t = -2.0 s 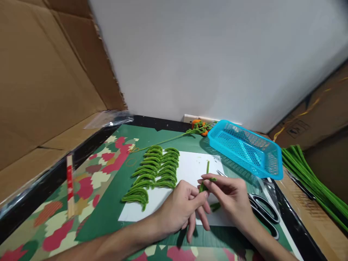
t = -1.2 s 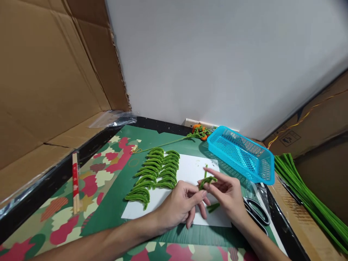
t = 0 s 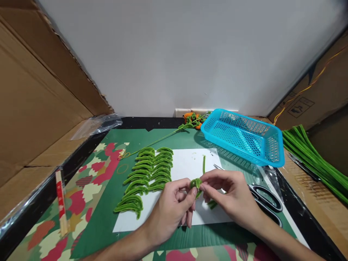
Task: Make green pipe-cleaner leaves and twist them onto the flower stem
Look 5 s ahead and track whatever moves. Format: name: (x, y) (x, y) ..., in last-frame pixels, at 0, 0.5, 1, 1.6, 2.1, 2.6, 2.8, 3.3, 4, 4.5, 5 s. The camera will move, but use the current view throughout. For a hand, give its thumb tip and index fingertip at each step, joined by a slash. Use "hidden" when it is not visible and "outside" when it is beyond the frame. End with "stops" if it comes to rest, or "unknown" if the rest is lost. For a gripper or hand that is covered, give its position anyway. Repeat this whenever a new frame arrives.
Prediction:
curved green pipe-cleaner leaf: (196, 184) (198, 186) (195, 186) (199, 187) (198, 186) (194, 182) (195, 181) (196, 182) (198, 184) (196, 194) (199, 195)
left hand: (202, 189)/(197, 202) (201, 188)/(193, 203) (201, 195)/(203, 199) (199, 189)/(200, 200) (193, 180)/(196, 183) (194, 182)/(194, 184) (194, 183)/(193, 187) (198, 187)/(198, 195) (202, 192)/(204, 203) (208, 197)/(205, 211) (207, 196)/(209, 194)
right hand: (200, 188)/(198, 186) (201, 189)/(193, 179) (199, 188)/(195, 185) (205, 191)/(197, 190) (204, 187)/(197, 186) (204, 186)/(193, 184) (204, 185)/(194, 184) (209, 184)/(197, 182) (204, 183)/(194, 174) (204, 192)/(189, 188) (204, 194)/(186, 184)

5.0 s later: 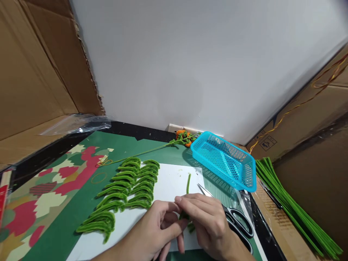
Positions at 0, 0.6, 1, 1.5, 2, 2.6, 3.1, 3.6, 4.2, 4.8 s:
curved green pipe-cleaner leaf: (184, 215) (185, 211) (185, 206) (151, 219) (136, 226) (137, 221) (139, 213) (135, 211) stops
short green pipe-cleaner piece: (188, 183) (188, 183) (188, 183) (188, 183) (188, 183) (190, 199) (187, 199) (185, 190) (183, 192) (196, 194)
left hand: (192, 217)/(192, 217) (192, 217)/(190, 224) (188, 213)/(180, 229) (144, 225)/(148, 221) (133, 228)/(134, 225) (129, 219)/(129, 218) (131, 214)/(123, 215) (128, 215)/(126, 209) (132, 217)/(135, 204) (193, 188)/(189, 201)
right hand: (190, 213)/(176, 200) (192, 208)/(179, 200) (193, 209)/(186, 204) (194, 201)/(190, 203) (205, 190)/(200, 192) (194, 198)/(189, 201) (194, 197)/(191, 202) (193, 195)/(189, 198) (191, 197)/(185, 198) (193, 196)/(192, 197)

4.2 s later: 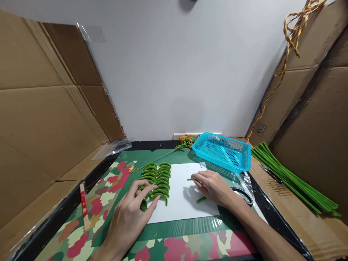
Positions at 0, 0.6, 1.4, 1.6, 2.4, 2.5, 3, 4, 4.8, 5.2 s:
short green pipe-cleaner piece: (191, 180) (198, 177) (195, 180) (194, 180) (195, 180) (195, 181) (195, 187) (190, 183) (188, 186) (189, 187)
left hand: (157, 194)/(157, 187) (191, 170)/(193, 182) (194, 185)/(195, 195) (192, 183)/(193, 195) (191, 183)/(193, 196) (192, 183)/(193, 197) (190, 182)/(196, 197) (192, 184)/(193, 194) (190, 181)/(191, 197) (189, 180)/(188, 197)
right hand: (196, 180)/(192, 182) (194, 177)/(194, 179) (193, 178)/(194, 169) (191, 183)/(192, 180) (194, 178)/(192, 178) (194, 179)/(191, 179) (196, 182)/(186, 178) (193, 180)/(185, 177) (191, 182)/(188, 184) (190, 184)/(189, 187)

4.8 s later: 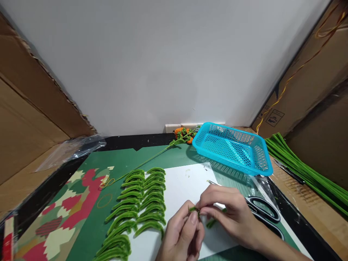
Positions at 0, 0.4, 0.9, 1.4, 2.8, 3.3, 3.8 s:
short green pipe-cleaner piece: (195, 210) (197, 214) (199, 215) (199, 216) (201, 211) (198, 213) (194, 211)
left hand: (200, 208)/(199, 227) (197, 206)/(195, 228) (197, 208)/(196, 231) (197, 209)/(195, 232) (197, 208)/(199, 222) (196, 207)/(196, 218) (201, 209)/(200, 214)
right hand: (201, 210)/(197, 215) (202, 217)/(199, 220) (206, 213)/(200, 221) (202, 219)/(199, 217) (206, 221)/(202, 213) (206, 224)/(200, 216) (211, 210)/(193, 206)

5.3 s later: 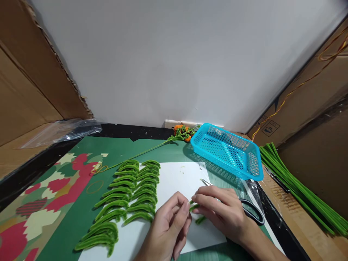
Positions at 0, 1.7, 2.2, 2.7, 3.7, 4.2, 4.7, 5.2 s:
short green pipe-cleaner piece: (194, 207) (188, 203) (189, 201) (193, 199) (191, 202) (190, 205) (188, 200) (191, 203)
right hand: (196, 209)/(193, 202) (194, 206)/(193, 205) (193, 199)/(192, 204) (197, 206)/(195, 209) (193, 206)/(192, 206) (193, 205)/(194, 218) (195, 201)/(192, 219) (195, 200)/(194, 203)

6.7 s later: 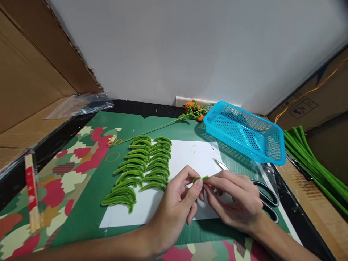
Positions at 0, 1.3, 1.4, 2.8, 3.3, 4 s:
short green pipe-cleaner piece: (201, 179) (207, 194) (207, 195) (210, 186) (207, 175) (204, 175)
left hand: (202, 178)/(200, 189) (206, 185)/(201, 190) (207, 183)/(201, 190) (214, 189)/(198, 187) (203, 179)/(198, 186) (200, 182)/(193, 188)
right hand: (206, 186)/(203, 186) (210, 203)/(206, 187) (210, 201)/(207, 187) (211, 185)/(214, 196) (208, 176)/(209, 184) (206, 171)/(212, 186)

